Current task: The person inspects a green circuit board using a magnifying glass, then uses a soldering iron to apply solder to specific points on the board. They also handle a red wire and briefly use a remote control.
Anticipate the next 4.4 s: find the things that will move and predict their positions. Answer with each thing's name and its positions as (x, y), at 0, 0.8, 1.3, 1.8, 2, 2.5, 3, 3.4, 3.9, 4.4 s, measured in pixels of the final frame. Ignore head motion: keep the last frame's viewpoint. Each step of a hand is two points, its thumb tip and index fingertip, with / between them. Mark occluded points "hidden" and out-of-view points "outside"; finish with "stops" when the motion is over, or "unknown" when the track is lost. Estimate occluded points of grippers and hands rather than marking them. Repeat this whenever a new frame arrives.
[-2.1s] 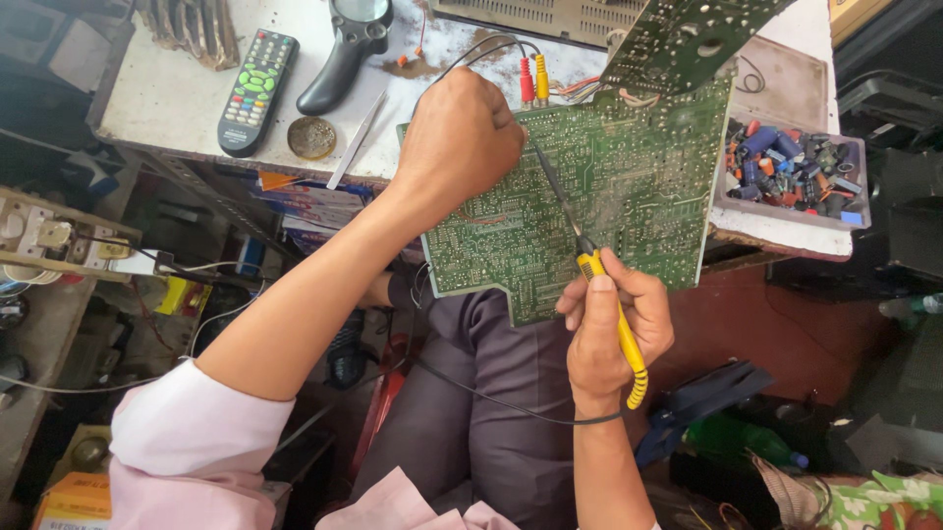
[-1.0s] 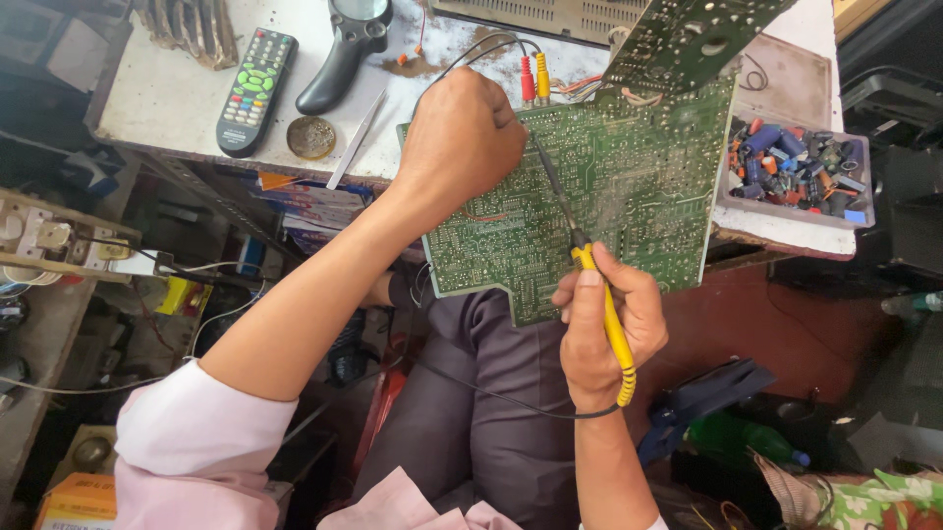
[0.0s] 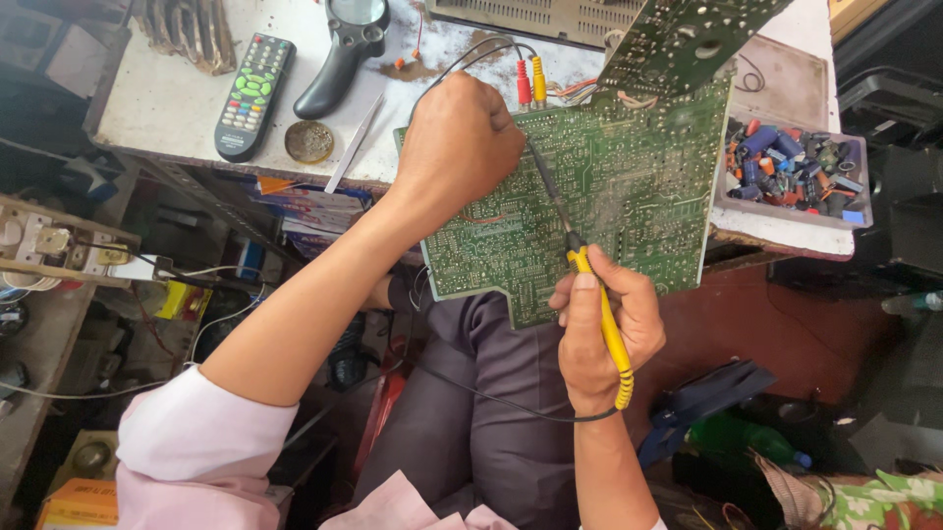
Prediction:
yellow soldering iron: (579, 259) (587, 268) (611, 307) (486, 354) (375, 335) (263, 280) (169, 84) (156, 176) stops
red wire: hidden hidden hidden (444, 173) (446, 151) (446, 151) (446, 151) (446, 151) (446, 151) (482, 197)
left hand: (510, 131)/(494, 137) (510, 133)/(493, 140) (509, 119)/(495, 121) (374, 222)/(379, 197) (360, 247)/(363, 229) (313, 286)/(331, 297) (179, 98)/(166, 83) (414, 233)/(410, 212) (423, 216)/(427, 204) (433, 282)/(441, 262)
right hand: (588, 276)/(592, 254) (595, 283)/(598, 260) (627, 314)/(632, 293) (507, 360)/(517, 340) (396, 344)/(395, 323) (321, 310)/(314, 252) (443, 355)/(432, 343) (470, 362)/(464, 353) (476, 355)/(470, 345) (493, 316)/(492, 293)

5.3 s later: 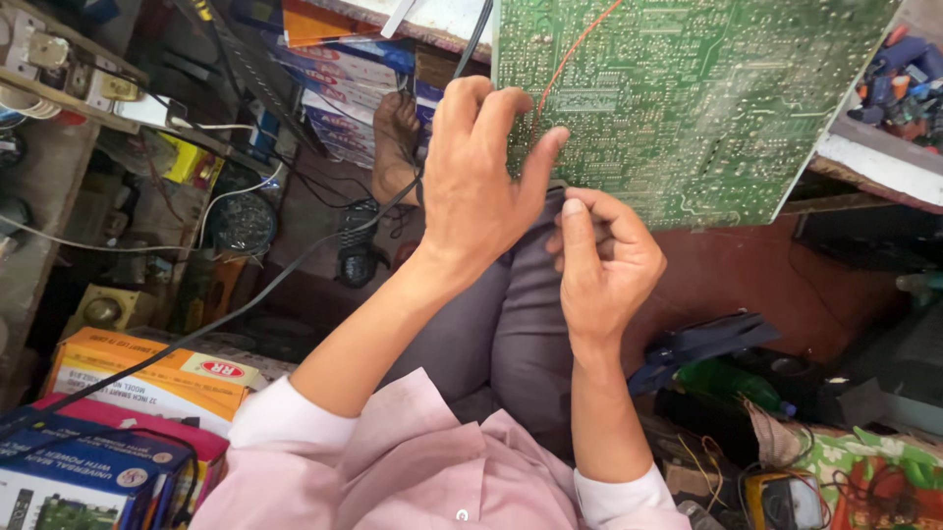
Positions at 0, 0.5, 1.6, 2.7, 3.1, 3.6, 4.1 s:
red wire: (575, 47) (614, 67) (614, 95) (617, 86) stops
left hand: (550, 132)/(523, 110) (595, 152)/(562, 153) (524, 199)/(519, 197) (514, 312)/(499, 313) stops
right hand: (573, 206)/(572, 194) (548, 200)/(561, 177) (548, 209)/(547, 201) (546, 180)/(553, 179) stops

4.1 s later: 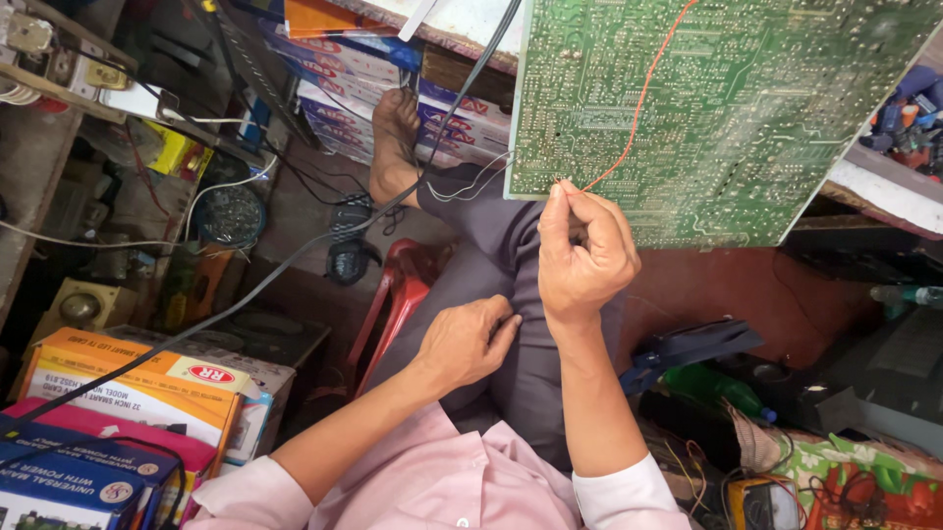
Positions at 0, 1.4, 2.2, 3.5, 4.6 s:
red wire: (642, 100) (643, 99) (638, 102) (604, 101) (590, 64)
left hand: (517, 322)/(500, 324) (517, 322)/(500, 324) (517, 323)/(500, 325) (550, 217)/(547, 203) (498, 142)/(501, 134)
right hand: (557, 193)/(565, 192) (559, 191)/(566, 197) (557, 191)/(566, 194) (555, 225)/(563, 205) (482, 289)/(488, 281)

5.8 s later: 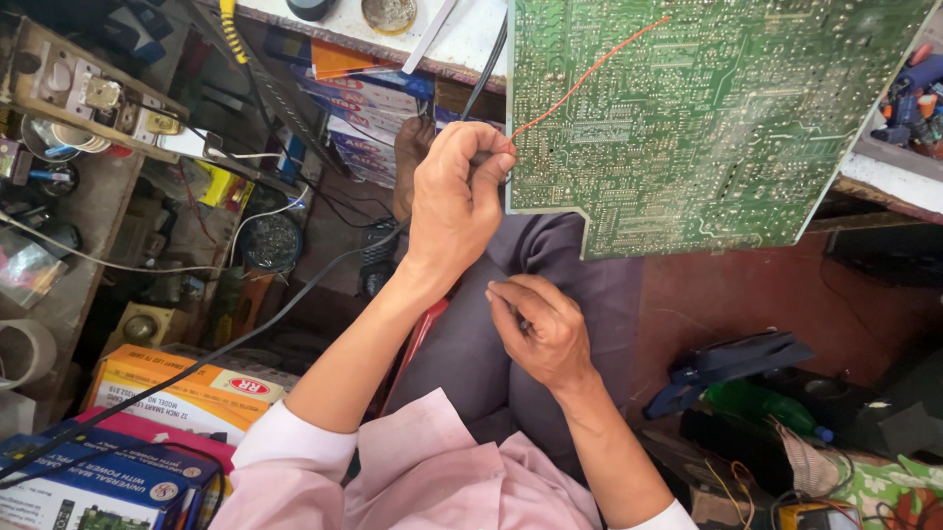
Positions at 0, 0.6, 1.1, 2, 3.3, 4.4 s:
red wire: (584, 79) (585, 75) (588, 78) (599, 94) (601, 97) (610, 100)
left hand: (502, 156)/(500, 149) (503, 155)/(499, 147) (502, 156)/(500, 149) (537, 187)/(538, 176) (536, 191)/(531, 176) (547, 199)/(539, 181)
right hand: (493, 295)/(496, 284) (494, 296)/(498, 284) (493, 294)/(497, 283) (494, 295)/(498, 284) (494, 296)/(498, 281) (537, 285)/(543, 282)

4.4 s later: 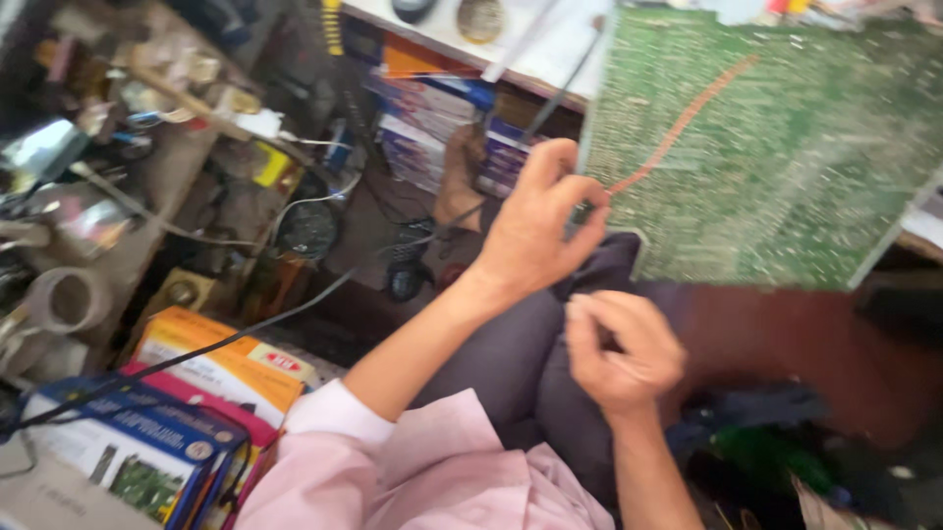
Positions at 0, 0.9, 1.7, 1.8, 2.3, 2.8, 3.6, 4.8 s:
yellow soldering iron: (332, 18) outside (820, 374) (769, 372) (648, 337) (640, 329) (644, 338) outside
red wire: (678, 128) (678, 136) (663, 139) stops
left hand: (600, 216)/(596, 198) (624, 225)/(614, 206) (589, 213)/(584, 197) (589, 210)/(584, 194) (586, 210)/(579, 196) (586, 210)/(582, 194) (584, 209)/(579, 194) (517, 291)/(510, 259)
right hand: (581, 299)/(587, 296) (348, 12)/outside (867, 415)/(833, 376) (813, 400)/(787, 375) (650, 349)/(664, 344) (644, 339)/(655, 331) (646, 352)/(664, 342) outside

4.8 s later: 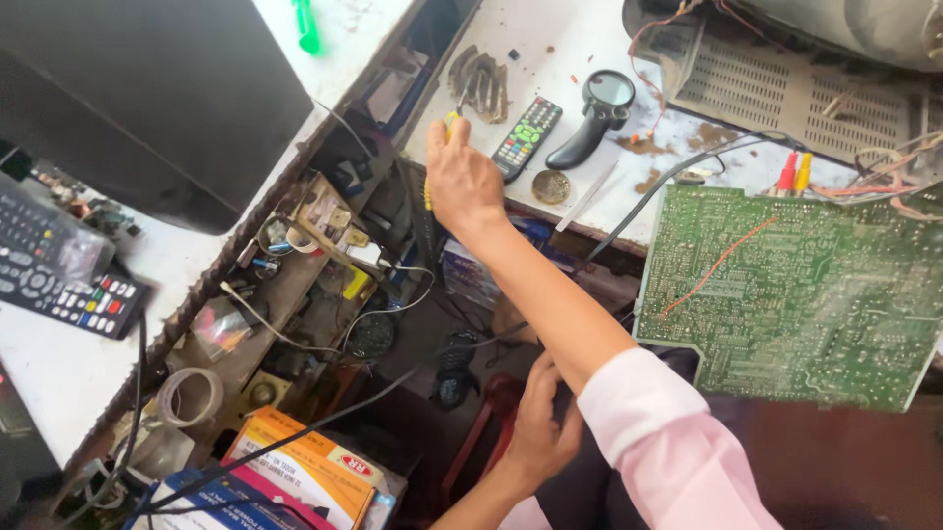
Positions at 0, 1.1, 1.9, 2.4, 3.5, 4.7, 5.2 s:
yellow soldering iron: (452, 122) (468, 144) stops
black remote with green buttons: (525, 140) (550, 223) (707, 460) (698, 460) (694, 469) hidden (677, 436)
left hand: (581, 395)/(575, 365) (593, 431)/(592, 424) (618, 451)/(613, 439) (622, 441)/(618, 424) (594, 466)/(608, 443) (293, 319)/(264, 309) outside
right hand: (444, 155)/(443, 117) (573, 220)/(563, 173) (735, 459)/(697, 432) (727, 463)/(685, 435) (727, 470)/(681, 448) unknown

